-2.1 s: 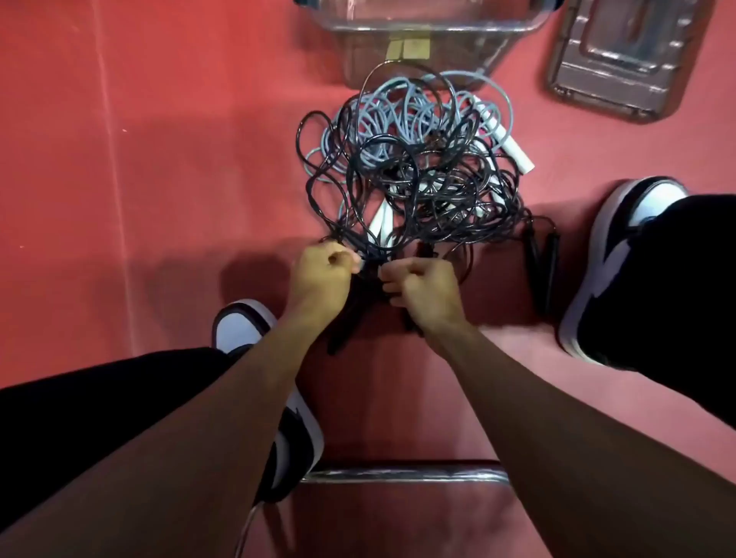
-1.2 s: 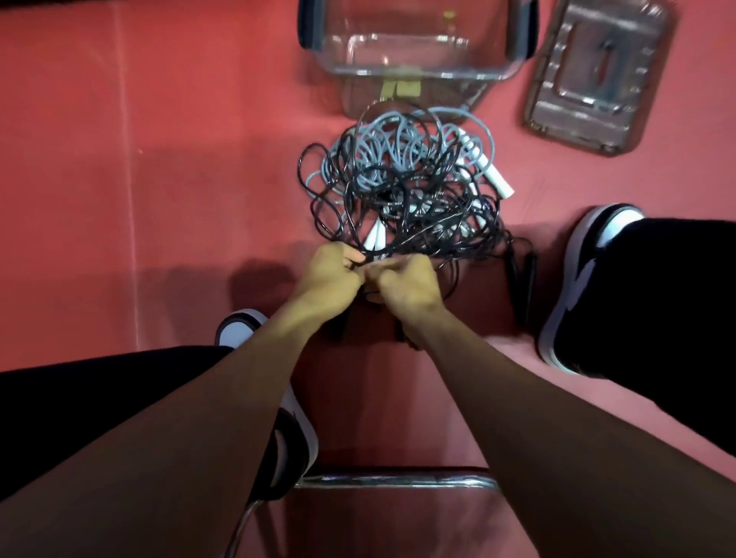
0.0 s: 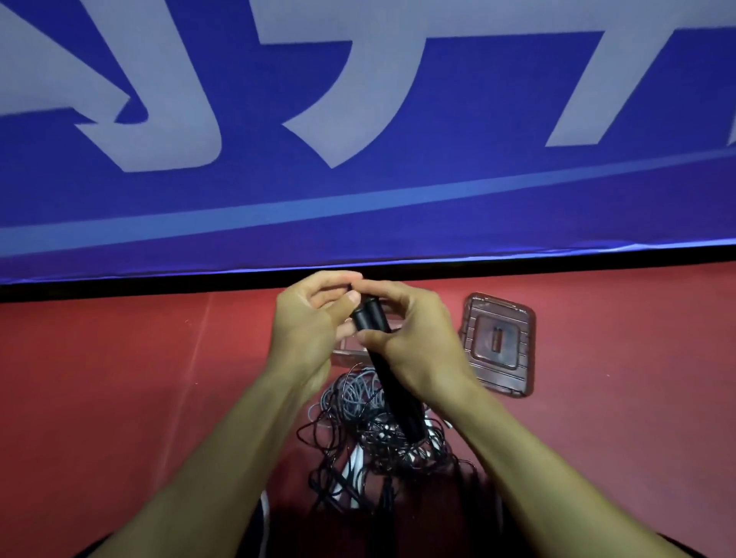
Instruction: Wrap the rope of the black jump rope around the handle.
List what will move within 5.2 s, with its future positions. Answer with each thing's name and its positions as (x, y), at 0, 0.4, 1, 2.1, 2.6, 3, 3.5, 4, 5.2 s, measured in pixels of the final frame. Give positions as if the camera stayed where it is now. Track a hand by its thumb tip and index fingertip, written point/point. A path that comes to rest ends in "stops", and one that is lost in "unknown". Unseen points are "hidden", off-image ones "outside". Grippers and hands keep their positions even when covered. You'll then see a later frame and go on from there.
black jump rope with paired handles: (390, 368) (387, 352) (370, 348) (347, 330) (338, 347) (338, 327) (354, 335) (361, 333) (365, 329)
left hand: (354, 297)/(358, 278) (376, 298)/(380, 275) (354, 276)/(381, 271) (378, 311)/(359, 326) (390, 325)/(381, 335) (372, 323)/(364, 322) (384, 327)/(372, 322) (383, 341)/(355, 343) (394, 338)/(368, 353)
right hand: (353, 336)/(348, 282) (362, 307)/(372, 267) (372, 302)/(357, 256) (385, 288)/(388, 320) (377, 287)/(377, 312) (370, 293)/(387, 343) (377, 278)/(399, 339) (370, 276)/(377, 334) (361, 274)/(380, 334)

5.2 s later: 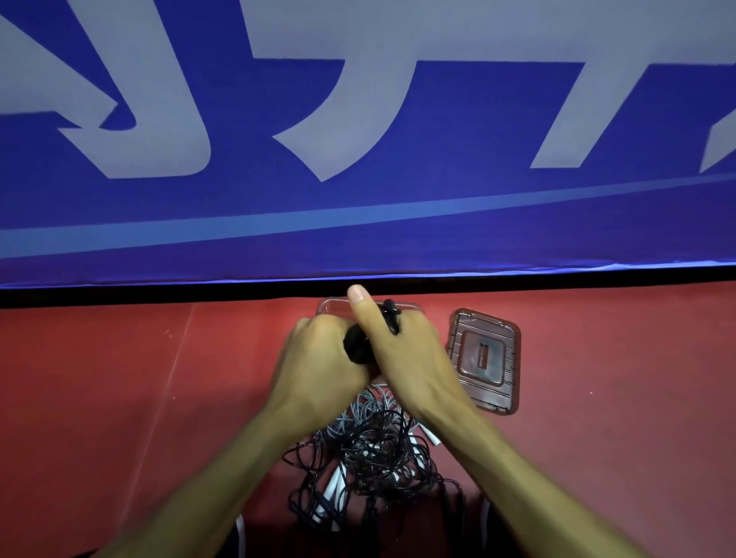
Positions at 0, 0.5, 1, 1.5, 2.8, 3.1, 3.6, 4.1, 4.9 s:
black jump rope with paired handles: (351, 347) (351, 367) (342, 345) (346, 336) (350, 349) (355, 343) (355, 337) (341, 328) (345, 329)
left hand: (381, 357)/(353, 372) (385, 386)/(375, 392) (357, 340)/(350, 346) (362, 350)/(328, 358) (368, 370)/(358, 380) (360, 341)/(348, 348) (371, 353)/(343, 355) (358, 342)/(335, 353) (360, 336)/(334, 335)
right hand: (348, 291)/(367, 352) (351, 315)/(381, 365) (348, 314)/(371, 354) (338, 301)/(348, 358) (339, 310)/(351, 357) (351, 291)/(359, 351) (344, 301)/(359, 341) (342, 303)/(370, 357) (350, 297)/(386, 353)

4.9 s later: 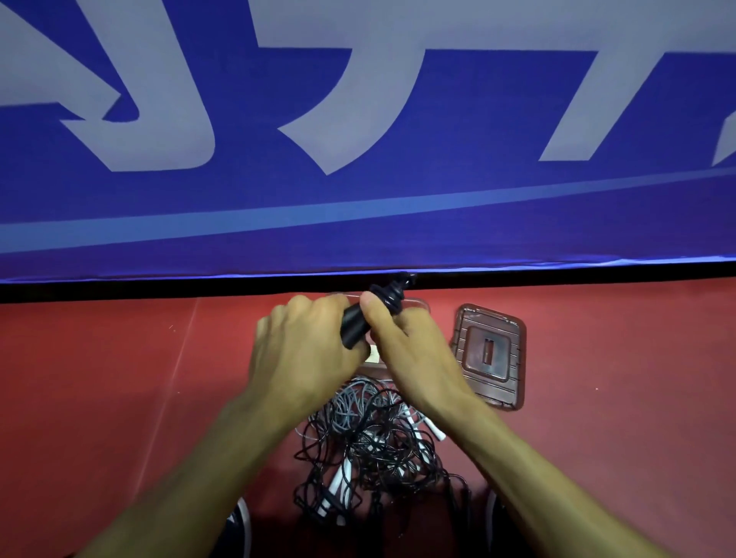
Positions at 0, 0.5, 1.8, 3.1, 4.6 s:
black jump rope with paired handles: (354, 323) (359, 322) (364, 324) (377, 301) (366, 298)
left hand: (368, 331)/(343, 329) (372, 332)/(362, 323) (386, 358)/(376, 362) (369, 301)/(372, 324) (376, 318)/(350, 300)
right hand: (359, 291)/(397, 348) (361, 290)/(397, 346) (357, 295)/(360, 344) (371, 282)/(382, 334) (369, 285)/(400, 343)

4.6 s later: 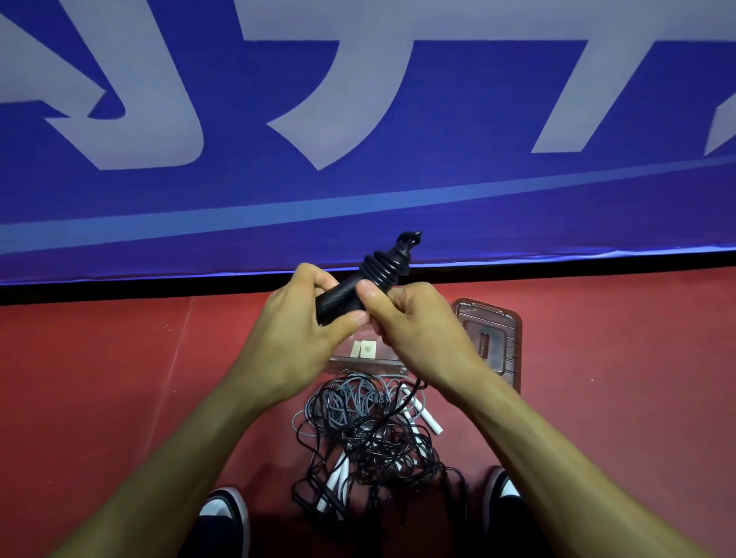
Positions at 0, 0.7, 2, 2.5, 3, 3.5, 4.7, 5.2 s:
black jump rope with paired handles: (355, 292) (363, 280) (358, 301) (350, 292) (347, 290) (357, 292) (348, 290) (340, 280)
left hand: (365, 312)/(340, 295) (361, 283)/(382, 304) (371, 332)/(372, 304) (342, 276)/(354, 309) (375, 314)/(366, 304) (373, 312)/(374, 307) (369, 313)/(343, 294) (354, 302)/(348, 308)
right hand: (357, 280)/(390, 337) (379, 283)/(371, 323) (368, 307)/(382, 352) (383, 301)/(376, 337) (367, 300)/(375, 332) (363, 309)/(395, 330) (352, 312)/(386, 341) (368, 312)/(384, 327)

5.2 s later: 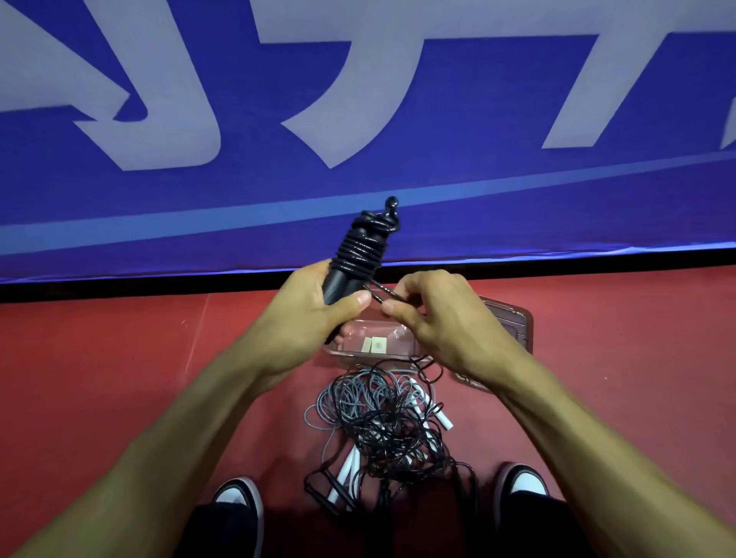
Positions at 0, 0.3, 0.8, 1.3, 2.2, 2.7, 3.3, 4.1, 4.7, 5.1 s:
black jump rope with paired handles: (353, 270) (358, 272) (348, 278) (355, 270) (343, 278) (356, 272) (331, 269) (335, 265) (358, 275) (333, 279)
left hand: (367, 292)/(361, 298) (366, 265)/(375, 298) (374, 298)/(354, 279) (346, 255)/(380, 279) (378, 284)/(368, 290) (359, 268)/(375, 287) (351, 294)/(326, 266) (353, 283)/(349, 276) (375, 295)/(374, 293) (362, 307)/(336, 276)
right hand: (381, 302)/(395, 317) (385, 290)/(375, 319) (378, 296)/(384, 333) (376, 307)/(391, 318) (374, 301)/(381, 318) (390, 289)/(392, 332) (383, 293)/(391, 332) (374, 298)/(392, 335) (381, 302)/(379, 332) (373, 316)/(378, 346)

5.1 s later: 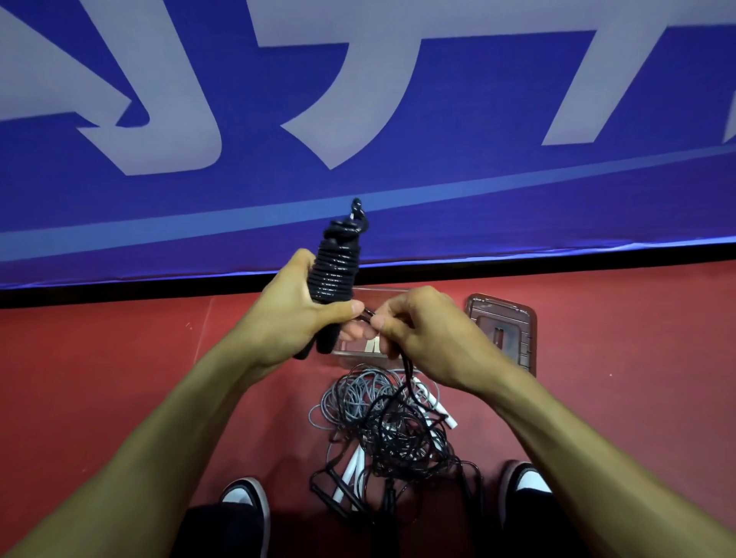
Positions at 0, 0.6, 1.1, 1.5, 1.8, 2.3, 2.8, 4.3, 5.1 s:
black jump rope with paired handles: (333, 280) (348, 274) (349, 283) (341, 270) (342, 263) (345, 262) (345, 286) (341, 274) (342, 271)
left hand: (363, 306)/(336, 276) (343, 271)/(363, 281) (383, 306)/(346, 282) (368, 301)/(347, 285) (360, 291)/(347, 274) (351, 263)/(363, 271) (374, 322)/(351, 289) (357, 268)/(353, 282) (351, 261)/(344, 264)
right hand: (373, 315)/(378, 345) (393, 300)/(389, 331) (373, 318)/(377, 343) (388, 306)/(386, 335) (377, 317)/(387, 332) (381, 307)/(368, 330) (379, 306)/(384, 337) (387, 299)/(401, 311) (374, 300)/(378, 315)

